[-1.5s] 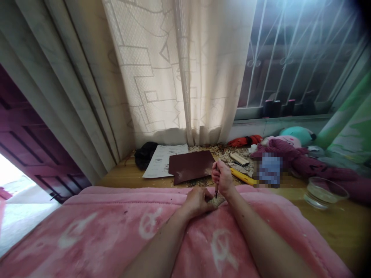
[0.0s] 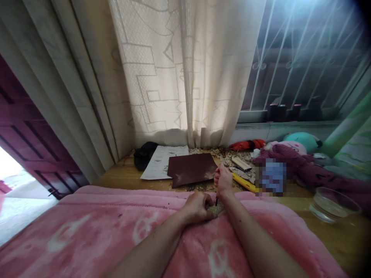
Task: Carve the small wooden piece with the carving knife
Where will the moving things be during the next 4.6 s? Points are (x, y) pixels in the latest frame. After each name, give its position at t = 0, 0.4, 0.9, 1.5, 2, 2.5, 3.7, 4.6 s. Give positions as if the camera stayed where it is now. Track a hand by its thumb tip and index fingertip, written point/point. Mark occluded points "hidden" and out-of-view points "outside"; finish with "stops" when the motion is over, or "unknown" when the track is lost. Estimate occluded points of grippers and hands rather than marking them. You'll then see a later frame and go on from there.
right hand: (222, 161)/(219, 172) (226, 165)/(224, 174) (219, 162)/(217, 172) (222, 169)/(220, 174) (229, 168)/(227, 173) (229, 165)/(227, 172) (215, 163)/(213, 172) (212, 165)/(210, 174)

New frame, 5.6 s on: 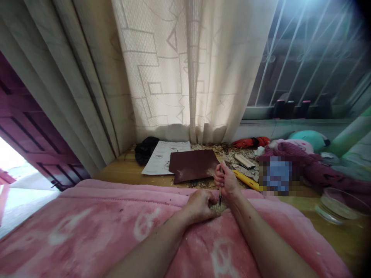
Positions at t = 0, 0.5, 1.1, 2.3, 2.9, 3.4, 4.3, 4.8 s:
small carved wooden piece: (216, 208) (217, 208) (217, 206) (223, 203) (221, 203) (219, 204) (217, 207) (216, 206)
wooden-handled carving knife: (220, 191) (223, 191) (224, 190) (229, 187) (228, 186) (227, 187) (217, 191) (220, 190)
left hand: (218, 215)/(212, 211) (219, 214)/(212, 211) (218, 212)/(209, 209) (219, 200)/(216, 204) (217, 202)/(219, 203) (218, 206)/(215, 209) (222, 207)/(215, 208) (220, 208)/(216, 209)
right hand: (223, 160)/(220, 170) (234, 164)/(229, 173) (228, 163)/(227, 170) (239, 162)/(236, 169) (240, 162)/(237, 170) (241, 161)/(234, 169) (213, 165)/(212, 176) (221, 160)/(218, 171)

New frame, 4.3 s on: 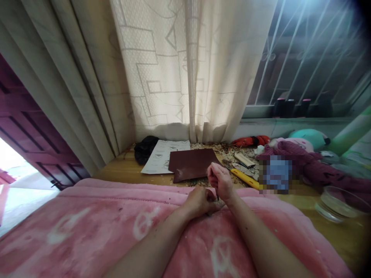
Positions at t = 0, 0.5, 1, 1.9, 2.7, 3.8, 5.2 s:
wooden-handled carving knife: (217, 190) (219, 189) (220, 189) (222, 190) (220, 189) (221, 190) (225, 189)
left hand: (222, 206)/(215, 207) (220, 207)/(215, 208) (220, 208)/(216, 208) (219, 211)/(213, 209) stops
right hand: (213, 164)/(212, 175) (220, 159)/(217, 170) unknown

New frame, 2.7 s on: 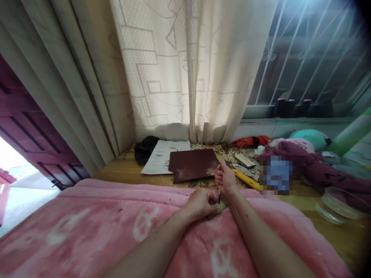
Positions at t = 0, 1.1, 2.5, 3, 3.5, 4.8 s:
right hand: (223, 158)/(221, 169) (225, 166)/(223, 172) (235, 161)/(230, 169) (220, 161)/(218, 171) (209, 165)/(209, 176) (230, 164)/(226, 172)

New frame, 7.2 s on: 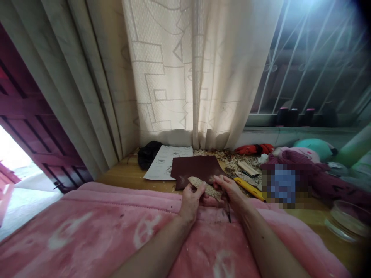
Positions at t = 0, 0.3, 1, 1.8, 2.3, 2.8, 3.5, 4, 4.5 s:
small carved wooden piece: (204, 187) (201, 185) (208, 189) (219, 207) stops
wooden-handled carving knife: (227, 204) (227, 205) (229, 204) (243, 191) (230, 195) stops
left hand: (207, 183)/(204, 186) (203, 181)/(203, 185) (212, 196)/(210, 184) (221, 211)/(218, 204) (219, 215)/(218, 208) (217, 211)/(217, 212) (218, 215)/(216, 214) (218, 214)/(217, 212) (218, 215)/(215, 215)
right hand: (214, 177)/(217, 184) (212, 182)/(216, 184) (217, 181)/(222, 184) (257, 165)/(252, 174) (242, 170)/(238, 177) (239, 173)/(236, 180) (241, 175)/(234, 177) (241, 176)/(233, 177) (245, 173)/(238, 180)

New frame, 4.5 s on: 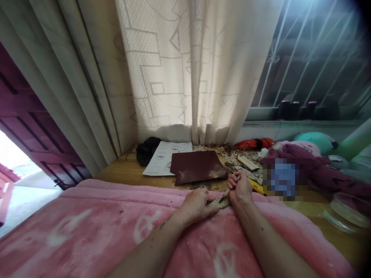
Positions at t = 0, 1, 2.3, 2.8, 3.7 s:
wooden-handled carving knife: (228, 191) (226, 192) (219, 196) (228, 191) (226, 192)
right hand: (245, 167)/(238, 175) (243, 165)/(236, 174) (223, 163)/(221, 174) (242, 162)/(235, 172) (242, 164)/(235, 174)

